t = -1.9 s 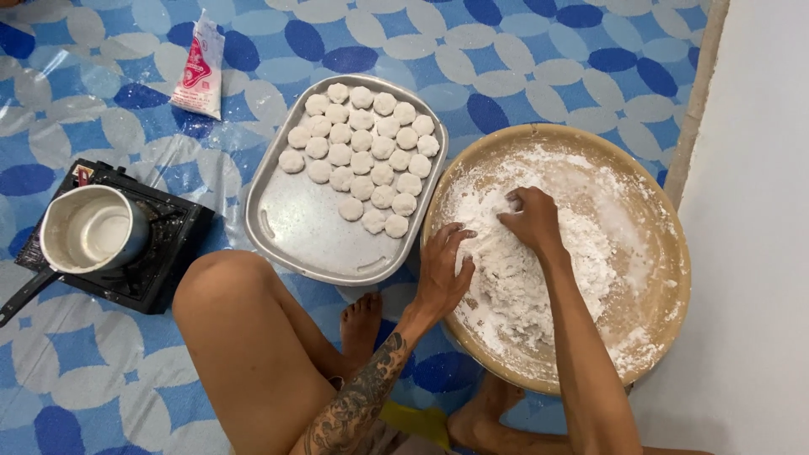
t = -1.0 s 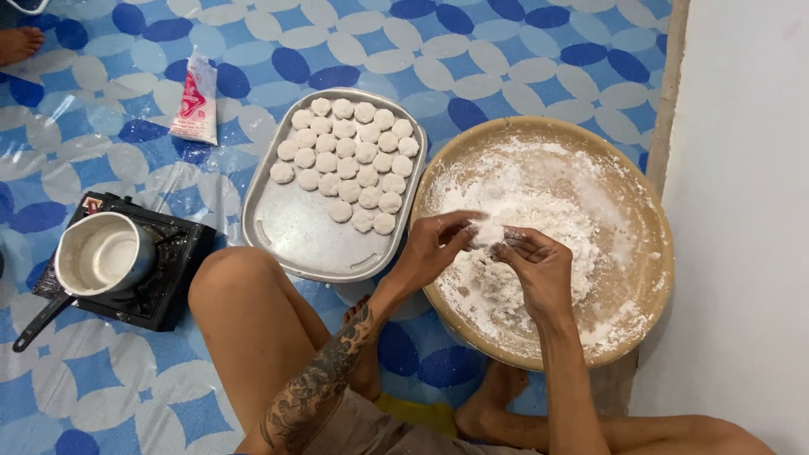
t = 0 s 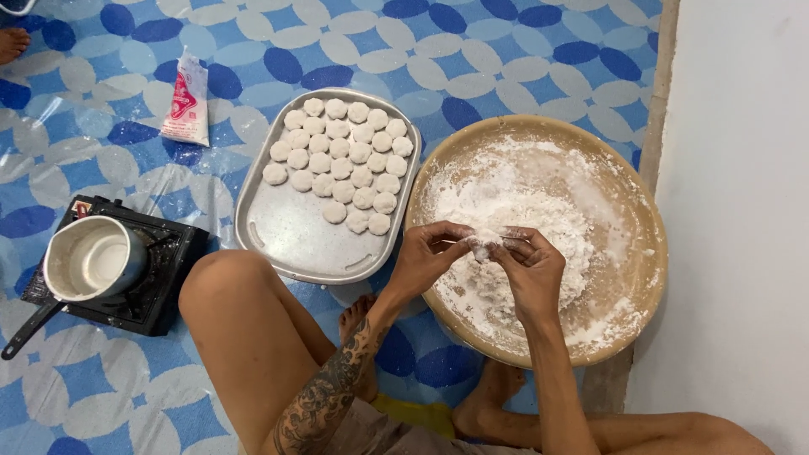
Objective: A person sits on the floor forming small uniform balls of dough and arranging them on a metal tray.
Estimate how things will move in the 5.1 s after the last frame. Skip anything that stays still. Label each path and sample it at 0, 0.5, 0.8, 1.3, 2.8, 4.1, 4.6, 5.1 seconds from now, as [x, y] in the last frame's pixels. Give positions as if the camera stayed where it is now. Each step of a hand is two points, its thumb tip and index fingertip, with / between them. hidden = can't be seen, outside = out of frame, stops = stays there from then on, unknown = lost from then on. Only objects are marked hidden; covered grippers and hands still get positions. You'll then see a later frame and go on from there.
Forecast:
right hand: [491, 248]/[502, 230] [490, 249]/[491, 230] [487, 248]/[493, 229] [492, 246]/[495, 231] [481, 263]/[495, 249] [493, 244]/[492, 231] [489, 246]/[487, 230] [482, 259]/[487, 232]

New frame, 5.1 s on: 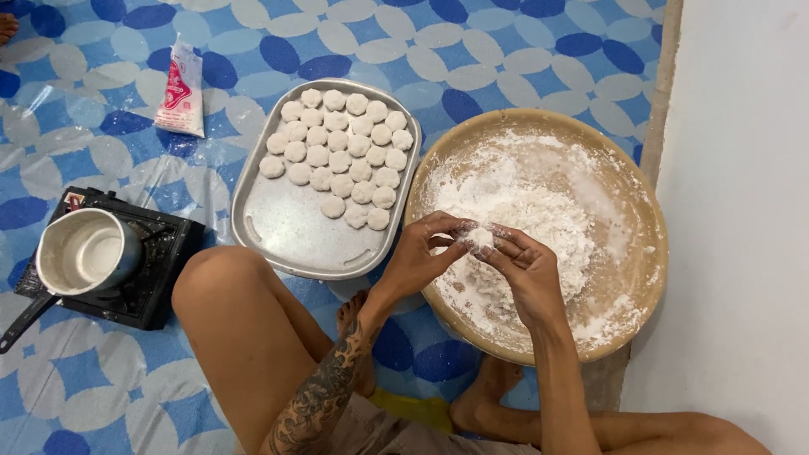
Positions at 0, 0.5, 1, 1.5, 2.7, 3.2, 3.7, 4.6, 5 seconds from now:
right hand: [484, 254]/[489, 228] [480, 254]/[487, 232] [497, 240]/[501, 227] [499, 242]/[489, 228] [494, 244]/[496, 231] [485, 249]/[484, 231] [497, 245]/[495, 229] stops

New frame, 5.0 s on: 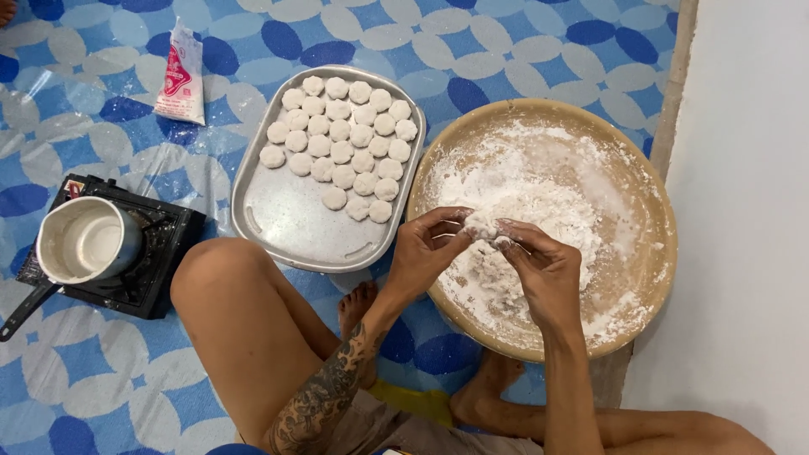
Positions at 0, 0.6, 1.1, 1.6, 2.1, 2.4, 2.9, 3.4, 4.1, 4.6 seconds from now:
right hand: [495, 244]/[499, 232] [474, 259]/[489, 224] [493, 240]/[497, 226] [503, 238]/[504, 227] [498, 238]/[496, 226] [501, 243]/[491, 226] [497, 250]/[505, 218] [495, 239]/[506, 219] [495, 243]/[508, 231] [503, 239]/[516, 224]

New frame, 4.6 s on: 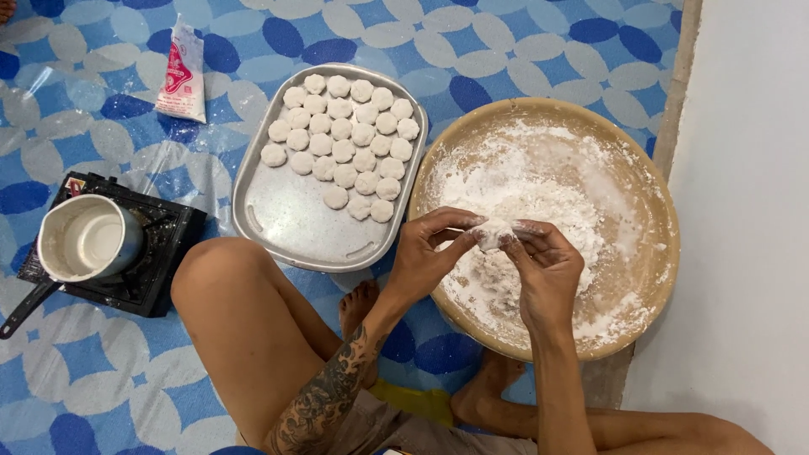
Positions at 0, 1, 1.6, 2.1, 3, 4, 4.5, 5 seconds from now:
small white dough ball: [493, 233] [489, 230] [489, 226] [489, 228] [494, 192] [477, 174] [469, 177] [463, 180]
left hand: [482, 233]/[482, 221] [481, 235]/[484, 217] [477, 227]/[481, 208] [477, 234]/[479, 217] [433, 223]/[430, 187] [432, 237]/[435, 215] [434, 242]/[438, 215] [434, 243]/[438, 219]
right hand: [505, 240]/[518, 225] [499, 244]/[513, 229] [494, 240]/[506, 221] [492, 238]/[505, 219] [493, 201]/[502, 187] [482, 185]/[479, 171] [472, 186]/[466, 172] [469, 184]/[460, 178]

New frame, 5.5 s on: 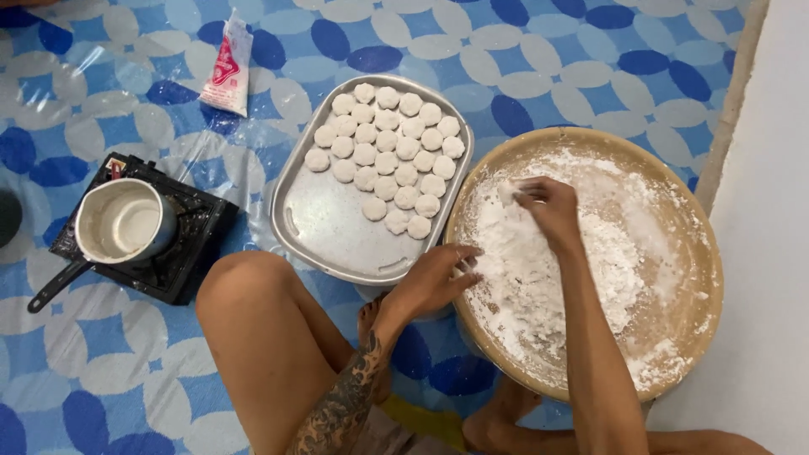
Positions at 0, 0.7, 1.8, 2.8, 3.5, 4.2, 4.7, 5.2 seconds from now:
small white dough ball: [509, 191] [506, 248] [522, 267] [528, 274] [530, 276] [526, 277] [517, 281] [516, 277]
left hand: [470, 279]/[475, 255] [496, 260]/[492, 242] [507, 269]/[509, 243] [516, 280]/[518, 259] [512, 281]/[517, 270] [507, 281]/[509, 267] [506, 280]/[510, 257] [507, 282]/[512, 265]
right hand: [515, 199]/[519, 186] [520, 258]/[525, 247] [534, 278]/[540, 267] [534, 288]/[547, 268] [534, 289]/[549, 265] [514, 295]/[542, 265] [518, 291]/[527, 269] [530, 288]/[529, 268]

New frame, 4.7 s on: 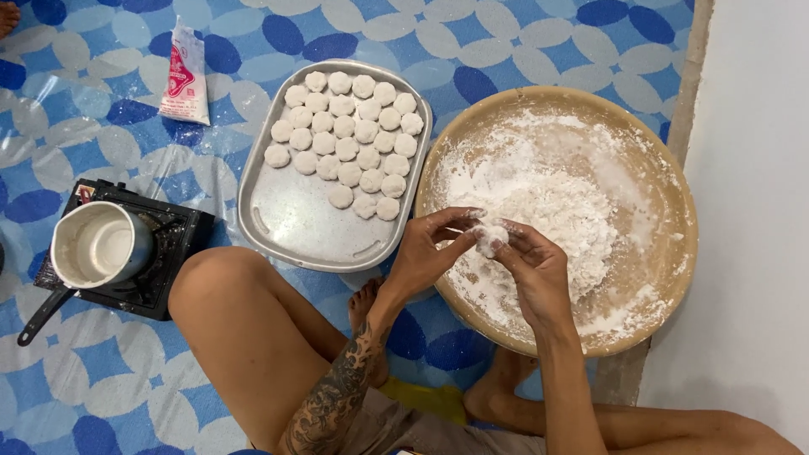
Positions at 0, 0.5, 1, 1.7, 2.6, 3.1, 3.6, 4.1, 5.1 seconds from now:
small white dough ball: [490, 236] [489, 233] [488, 238] [496, 234] [494, 227] [496, 234] [494, 220] [495, 227] [506, 232]
right hand: [494, 247]/[501, 225] [505, 242]/[504, 223] [493, 246]/[495, 232] [510, 239]/[510, 227] [501, 244]/[508, 223] [517, 238]/[509, 228] [502, 240]/[513, 213] [507, 240]/[516, 225] [518, 241]/[519, 224]

